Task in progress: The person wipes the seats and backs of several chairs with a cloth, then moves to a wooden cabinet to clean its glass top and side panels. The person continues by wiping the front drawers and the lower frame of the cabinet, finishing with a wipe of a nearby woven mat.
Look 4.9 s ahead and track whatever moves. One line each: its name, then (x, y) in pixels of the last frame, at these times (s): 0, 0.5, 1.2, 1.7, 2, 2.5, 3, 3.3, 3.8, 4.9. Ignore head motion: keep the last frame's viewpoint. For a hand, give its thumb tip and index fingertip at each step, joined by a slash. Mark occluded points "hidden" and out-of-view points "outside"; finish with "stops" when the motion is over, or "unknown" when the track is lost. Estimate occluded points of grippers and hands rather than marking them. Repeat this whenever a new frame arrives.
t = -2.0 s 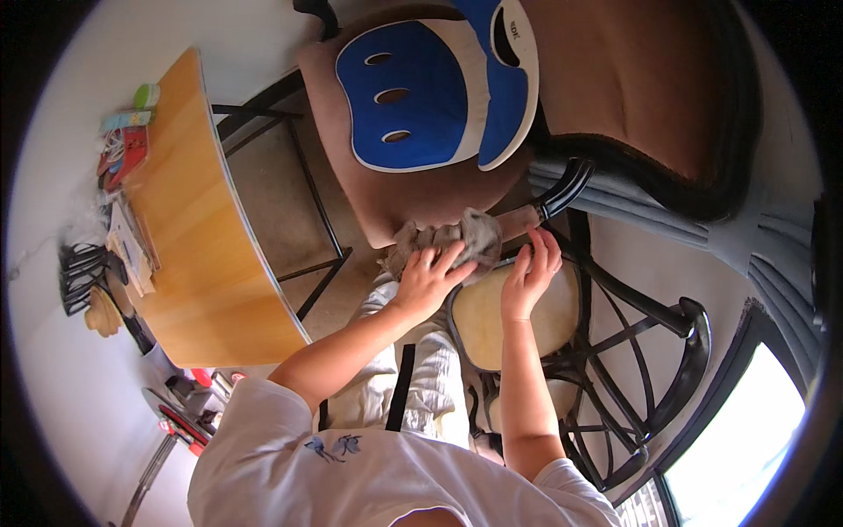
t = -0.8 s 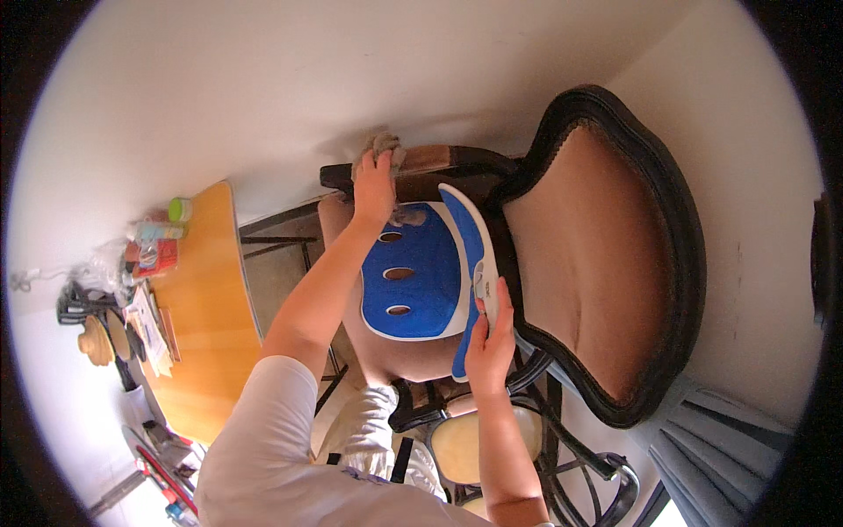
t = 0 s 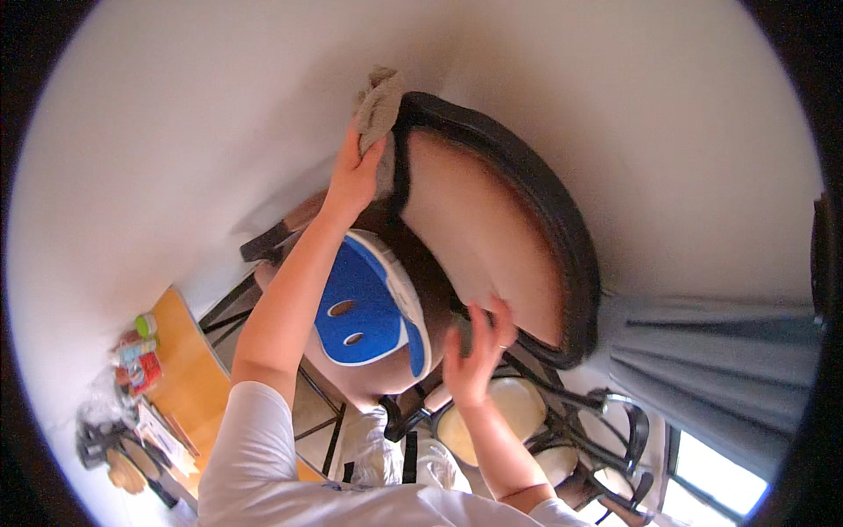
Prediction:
gray cleaning cloth: (378, 108) (552, 299) (549, 251) (500, 467) (518, 475) (509, 470) (478, 414) (526, 395) (479, 416) (491, 383)
left hand: (383, 142)/(371, 114) (527, 352)/(549, 345) (559, 301)/(581, 260) (502, 462)/(521, 446) (505, 478)/(512, 463) (494, 456)/(498, 448) (469, 421)/(480, 410) (517, 402)/(529, 391) (464, 433)/(467, 420) (475, 388)/(477, 378)
right hand: (463, 332)/(478, 302) (563, 353)/(590, 325) (541, 282)/(570, 249) (522, 470)/(533, 442) (521, 485)/(522, 478) (529, 479)/(531, 478) (471, 433)/(488, 424) (525, 404)/(540, 401) (477, 428)/(492, 417) (491, 393)/(504, 388)

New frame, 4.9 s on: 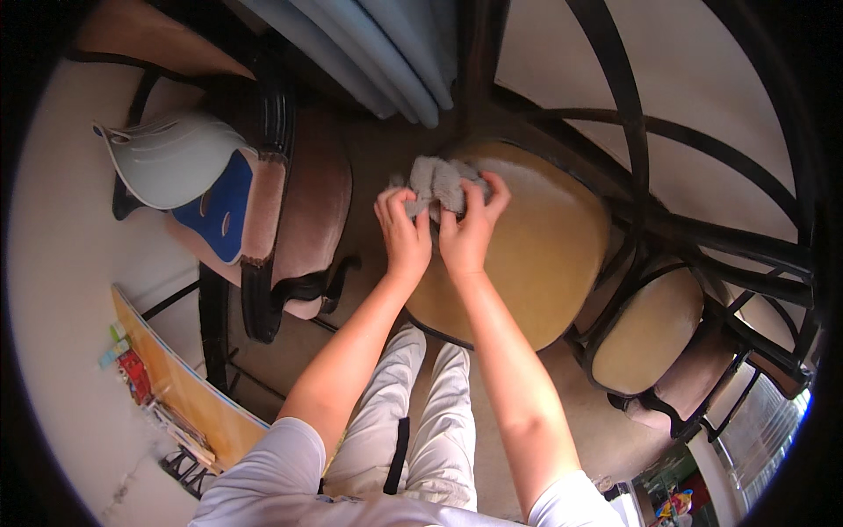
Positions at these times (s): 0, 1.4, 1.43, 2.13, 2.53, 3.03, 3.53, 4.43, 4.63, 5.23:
gray cleaning cloth: (439, 186) outside outside (775, 127) (813, 264) (654, 236) (648, 97) (565, 188) (561, 248) (605, 360)
left hand: (426, 211)/(410, 190) outside unknown
right hand: (448, 204)/(464, 182) outside outside (793, 203)/(792, 194) unknown

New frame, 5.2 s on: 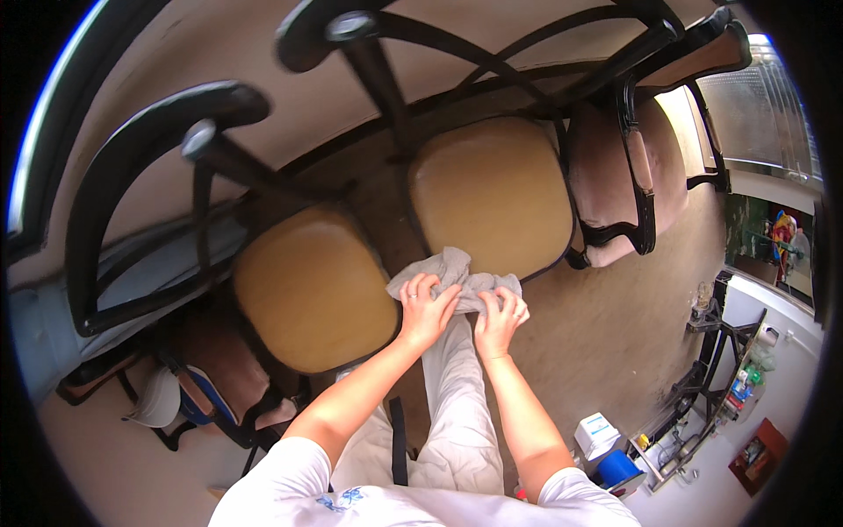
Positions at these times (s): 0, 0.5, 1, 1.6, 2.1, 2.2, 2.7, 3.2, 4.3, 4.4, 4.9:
gray cleaning cloth: (456, 282) (466, 164) (510, 149) (469, 167) (483, 263) (488, 277) outside outside (528, 178) (590, 138) (626, 167)
left hand: (452, 303)/(451, 282) (466, 198)/(457, 170) (512, 176)/(516, 148) (462, 200)/(451, 171) (484, 287)/(477, 264) (487, 286)/(485, 263) (601, 9)/outside outside (521, 219)/(503, 178) (574, 185)/(558, 145) (637, 222)/(630, 192)
right hand: (477, 313)/(480, 295) (472, 183)/(474, 162) (518, 178)/(528, 164) (478, 193)/(479, 169) (495, 286)/(494, 269) (499, 284)/(500, 267) (603, 24)/(630, 8) (424, 17)/outside (553, 195)/(545, 172) (601, 149)/(593, 130) (634, 165)/(629, 159)

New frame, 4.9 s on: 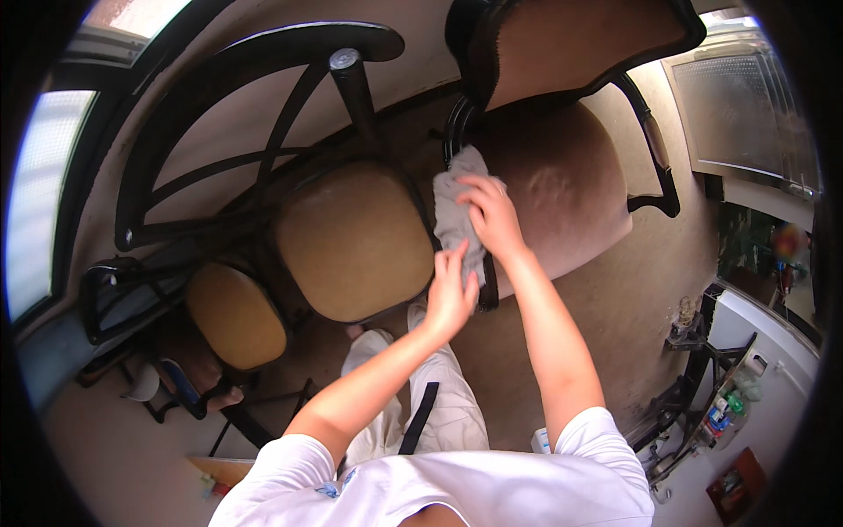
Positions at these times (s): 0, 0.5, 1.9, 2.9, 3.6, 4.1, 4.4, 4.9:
gray cleaning cloth: (461, 213) (478, 336) (615, 76) outside (603, 1) (639, 60) (625, 102) (609, 220)
left hand: (472, 275)/(465, 242) (458, 354)/(469, 344) (618, 102)/(625, 86) (493, 31)/outside (593, 25)/outside (651, 81)/(662, 62) (626, 119)/(637, 99) (587, 218)/(590, 207)
right hand: (476, 208)/(465, 204) (491, 334)/(488, 331) (633, 98)/(625, 78) outside (619, 17)/(611, 1) (660, 89)/(655, 71) (640, 123)/(636, 109) (633, 214)/(628, 200)

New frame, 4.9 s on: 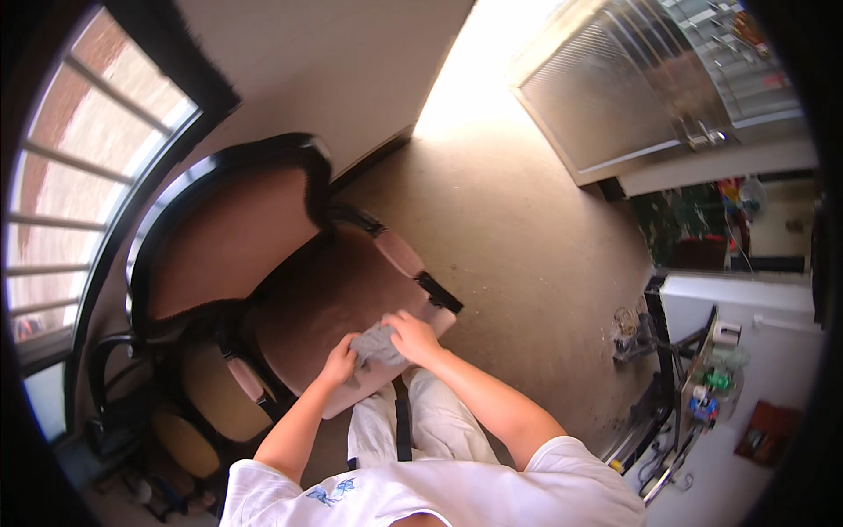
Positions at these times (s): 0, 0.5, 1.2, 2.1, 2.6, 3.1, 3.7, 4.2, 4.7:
gray cleaning cloth: (375, 345) (542, 365) (686, 323) (716, 260) (720, 240) (726, 247) (718, 274) (720, 256) (724, 258)
left hand: (357, 348)/(363, 335) (513, 349)/(512, 326) (662, 297)/(650, 302) (728, 242)/(723, 245) (728, 229)/(723, 230) (734, 245)/(730, 248) (717, 256)/(720, 258) (719, 244)/(722, 247) (724, 255)/(726, 257)
right hand: (393, 335)/(387, 323) (567, 370)/(564, 356) (692, 321)/(692, 312) (715, 270)/(711, 268) (719, 253)/(718, 256) (725, 256)/(721, 249) (715, 277)/(714, 288) (717, 260)/(718, 267) (720, 256)/(723, 262)

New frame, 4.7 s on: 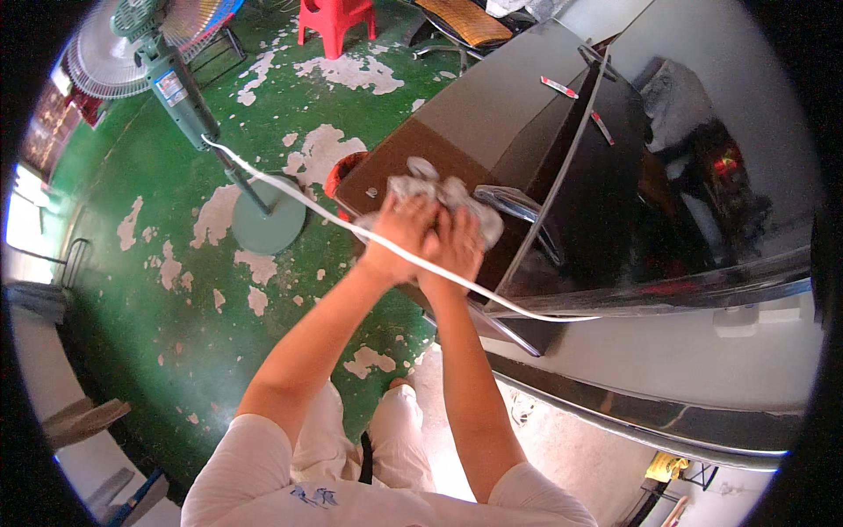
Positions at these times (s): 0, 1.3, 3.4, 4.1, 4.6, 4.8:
gray cleaning cloth: (435, 211) (400, 181) (498, 293) (458, 286) (429, 268) (394, 228)
left hand: (433, 237)/(433, 202) (390, 215)/(383, 180) (463, 276)/(473, 269) (464, 276)/(446, 259) (429, 264)/(420, 243) (392, 221)/(365, 200)
right hand: (427, 237)/(448, 209) (398, 218)/(413, 193) (483, 284)/(500, 276) (467, 297)/(487, 290) (440, 274)/(454, 266) (397, 248)/(406, 233)

